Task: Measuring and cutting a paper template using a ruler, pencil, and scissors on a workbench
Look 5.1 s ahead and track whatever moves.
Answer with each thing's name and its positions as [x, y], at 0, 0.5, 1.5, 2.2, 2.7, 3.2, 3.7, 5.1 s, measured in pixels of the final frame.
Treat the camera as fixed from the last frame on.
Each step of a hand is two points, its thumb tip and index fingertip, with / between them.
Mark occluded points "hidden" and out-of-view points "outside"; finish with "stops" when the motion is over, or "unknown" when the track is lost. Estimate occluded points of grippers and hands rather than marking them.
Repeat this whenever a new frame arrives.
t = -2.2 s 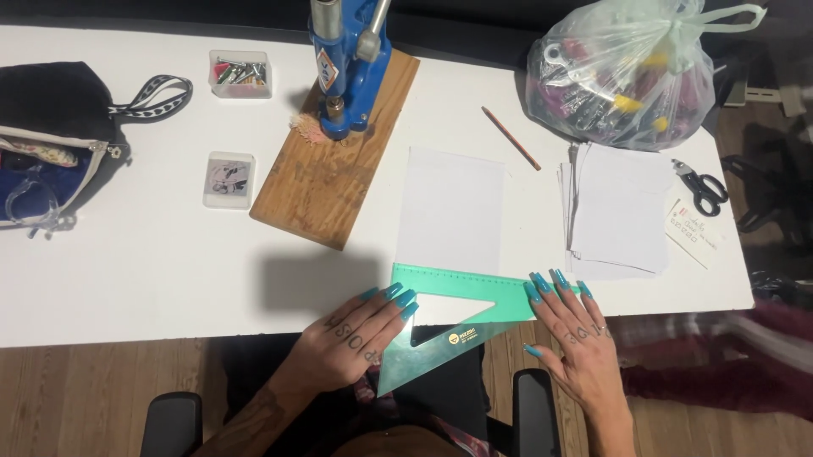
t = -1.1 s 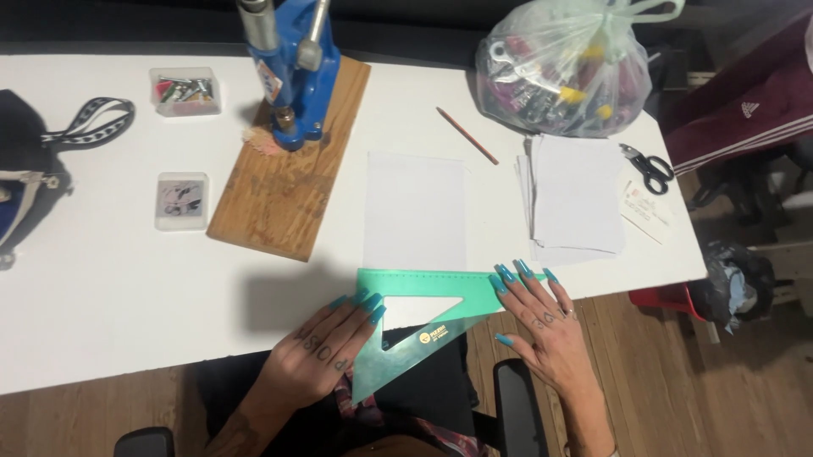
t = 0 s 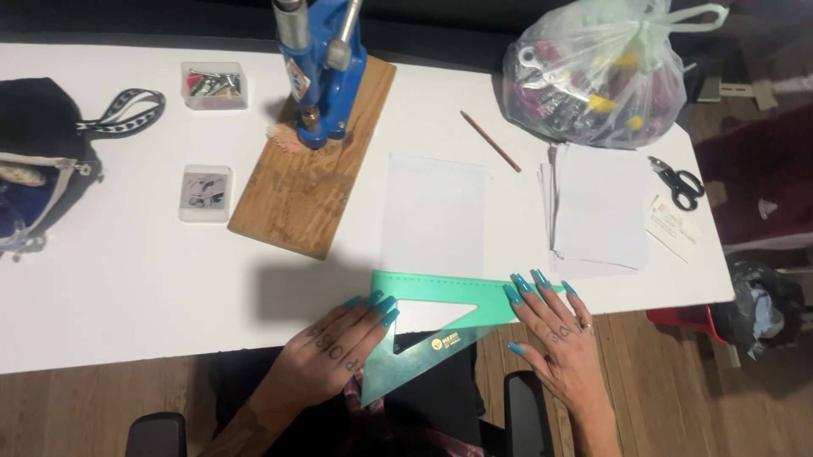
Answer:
brown wooden pencil: [490, 141] [490, 141] [490, 141] [490, 141] [501, 129] [673, 72] [636, 209] [601, 236]
left hand: [371, 356]/[386, 324] [368, 346]/[382, 320] [367, 354]/[386, 318] [368, 342]/[384, 325] [364, 353]/[388, 333] [362, 348]/[387, 324] [381, 339]/[393, 315] [382, 337]/[392, 317]
right hand: [514, 342]/[515, 302] [512, 341]/[511, 299] [511, 342]/[514, 302] [558, 228]/[564, 192] [508, 158]/[514, 117] [607, 101]/[622, 86] [632, 203]/[622, 205] [591, 232]/[577, 245]

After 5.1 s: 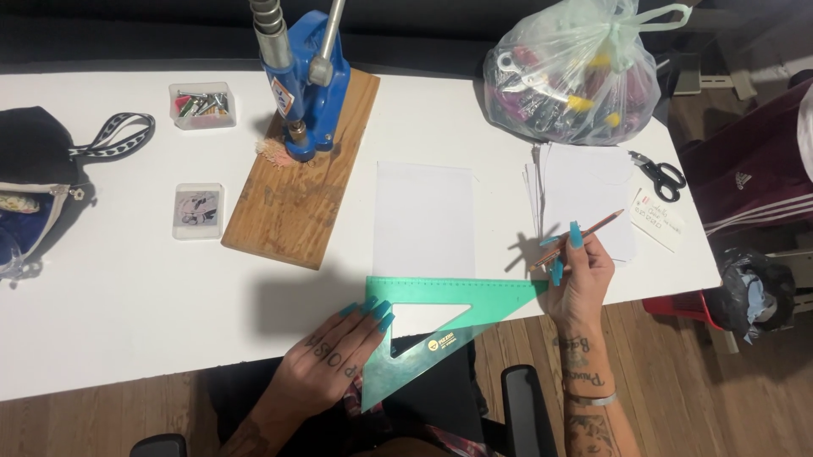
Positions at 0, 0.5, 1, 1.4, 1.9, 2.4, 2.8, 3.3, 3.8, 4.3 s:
brown wooden pencil: [579, 237] [580, 233] [479, 271] [427, 277] [429, 270] [447, 274] [476, 211] stops
left hand: [373, 349]/[382, 328] [371, 347]/[380, 331] [363, 368]/[377, 342] [359, 367]/[368, 350] [357, 365]/[370, 341] [357, 370]/[376, 335] [359, 367]/[374, 335] stops
right hand: [572, 233]/[560, 246] [571, 227]/[565, 229] [449, 308]/[455, 259] [341, 322]/[407, 257] [358, 313]/[408, 254] [410, 290]/[447, 269] [436, 296]/[460, 249] [361, 309]/[403, 268] stops

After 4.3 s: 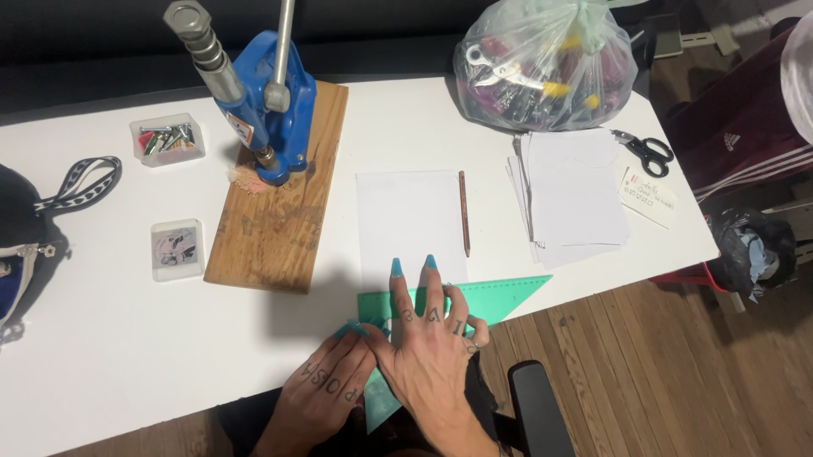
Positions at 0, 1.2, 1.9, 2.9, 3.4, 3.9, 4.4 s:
brown wooden pencil: [464, 213] [464, 213] [464, 213] [475, 212] [502, 207] [515, 204] [588, 216]
right hand: [365, 327]/[397, 279] [362, 330]/[397, 284] [413, 300]/[442, 252] [478, 203]/[496, 196] [507, 211]/[516, 197] [520, 211]/[525, 209] [585, 218]/[578, 181]

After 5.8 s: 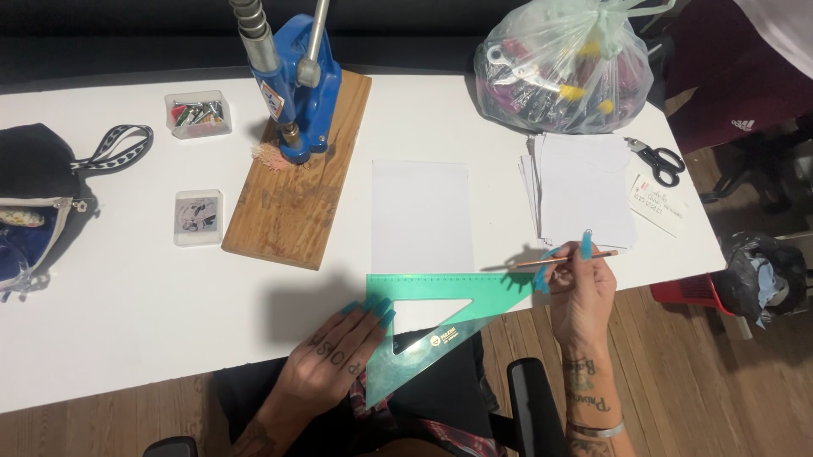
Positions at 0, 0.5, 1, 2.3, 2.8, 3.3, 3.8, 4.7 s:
brown wooden pencil: [561, 259] [525, 246] [525, 245] [508, 254] stops
right hand: [581, 243]/[556, 256] [545, 230]/[531, 251] [543, 228]/[529, 242] [510, 240]/[502, 255] stops

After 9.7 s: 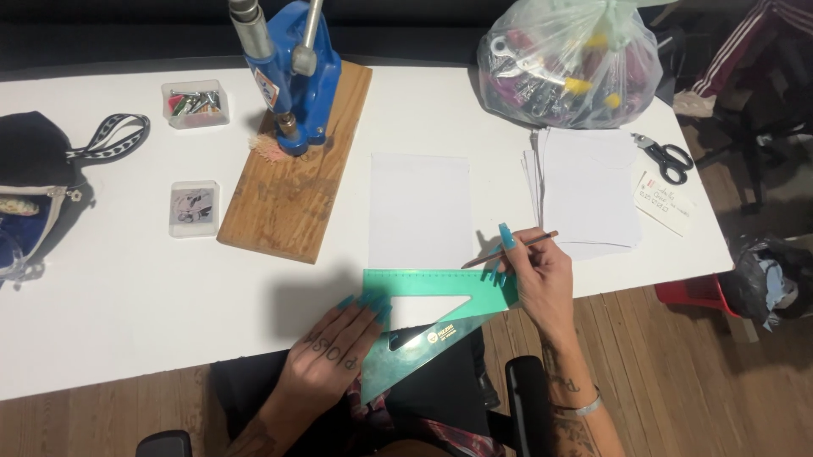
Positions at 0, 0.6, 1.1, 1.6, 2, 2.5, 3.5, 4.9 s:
brown wooden pencil: [509, 250] [509, 251] [514, 248] [518, 222] [512, 224] [513, 223] [463, 244] [463, 246]
right hand: [509, 236]/[504, 250] [508, 237]/[503, 250] [518, 232]/[512, 250] [528, 220]/[517, 217] [522, 218]/[511, 217] [524, 218]/[515, 216] [456, 236]/[453, 248] [456, 239]/[451, 250]

